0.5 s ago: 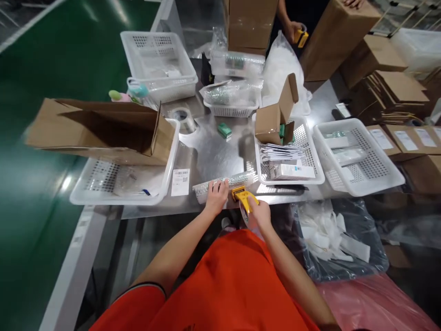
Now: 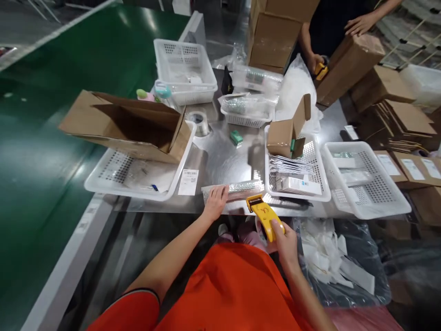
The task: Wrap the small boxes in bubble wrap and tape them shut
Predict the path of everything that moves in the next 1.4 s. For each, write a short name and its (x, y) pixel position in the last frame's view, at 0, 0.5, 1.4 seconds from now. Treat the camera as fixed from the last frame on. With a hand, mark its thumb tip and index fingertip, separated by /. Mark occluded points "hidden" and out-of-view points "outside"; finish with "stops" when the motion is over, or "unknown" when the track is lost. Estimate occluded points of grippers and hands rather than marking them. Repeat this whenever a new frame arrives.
yellow tape dispenser: (243, 203) (232, 198) hidden

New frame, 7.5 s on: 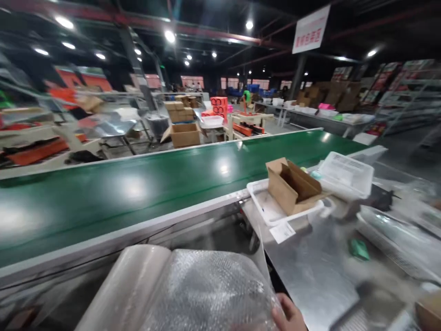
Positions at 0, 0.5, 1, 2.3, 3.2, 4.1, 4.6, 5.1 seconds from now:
bubble wrap sheet from a roll: hidden (225, 109) hidden hidden (287, 324) hidden hidden hidden
long white box: hidden outside outside outside (323, 265) (319, 269) stops

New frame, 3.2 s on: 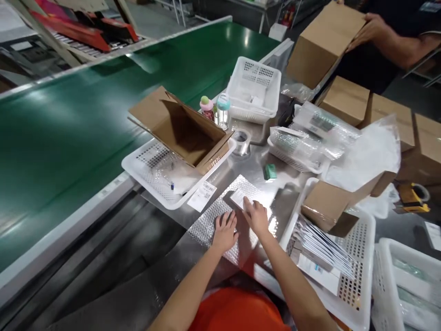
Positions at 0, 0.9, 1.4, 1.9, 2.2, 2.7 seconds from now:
left hand: (238, 232)/(237, 217) (237, 221)/(237, 218) (242, 207)/(241, 214) unknown
right hand: (245, 210)/(245, 197) (252, 202)/(254, 192) (256, 203)/(254, 205) (259, 203)/(258, 203) (245, 215)/(247, 200) (243, 220)/(244, 206)

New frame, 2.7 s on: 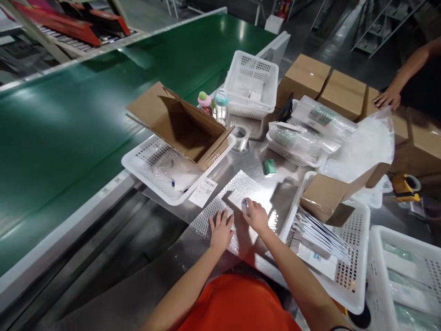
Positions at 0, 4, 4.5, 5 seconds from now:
long white box: (243, 202) (228, 218) (245, 217) (265, 222)
left hand: (232, 230)/(234, 215) (227, 224)/(225, 226) (240, 215)/(239, 218) (254, 209)/(246, 209)
right hand: (245, 214)/(245, 200) (238, 242)/(235, 226) (333, 242)/(335, 227) (338, 228)/(341, 208)

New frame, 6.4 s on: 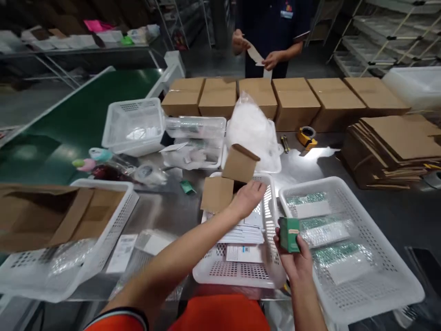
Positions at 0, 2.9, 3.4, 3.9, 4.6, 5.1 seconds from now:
long white box: (158, 246) (145, 243) (134, 257) (127, 267) (152, 259) (165, 242)
bunch of small green boxes: (289, 234) (155, 253) (152, 261) (148, 269) (165, 245) (173, 234)
left hand: (258, 192)/(264, 191) (161, 252)/(161, 254) (141, 252)/(145, 261) (133, 266)/(130, 275) (152, 262)/(146, 270) (160, 250)/(160, 257)
right hand: (294, 233)/(288, 226) (157, 260)/(160, 238) (145, 278)/(143, 262) (139, 275)/(140, 265) (154, 272)/(166, 244) (164, 257)/(172, 232)

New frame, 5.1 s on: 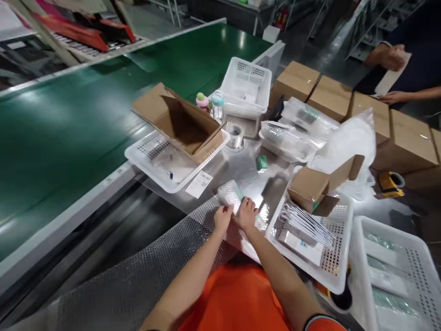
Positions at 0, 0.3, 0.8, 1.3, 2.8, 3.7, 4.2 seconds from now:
bunch of small green boxes: (242, 200) (239, 198) (243, 203) (239, 207) (230, 206) (228, 214) (228, 214)
left hand: (232, 206)/(230, 211) (233, 206)/(232, 211) (219, 211)/(213, 199) (220, 210)/(218, 205) (223, 219)/(219, 204) (216, 225)/(212, 212) (211, 226)/(207, 214)
right hand: (234, 213)/(245, 198) (233, 213)/(244, 196) (235, 216)/(244, 193) (231, 212)/(235, 198) (230, 212)/(240, 194) (334, 309)/(324, 294) (288, 269)/(291, 272)

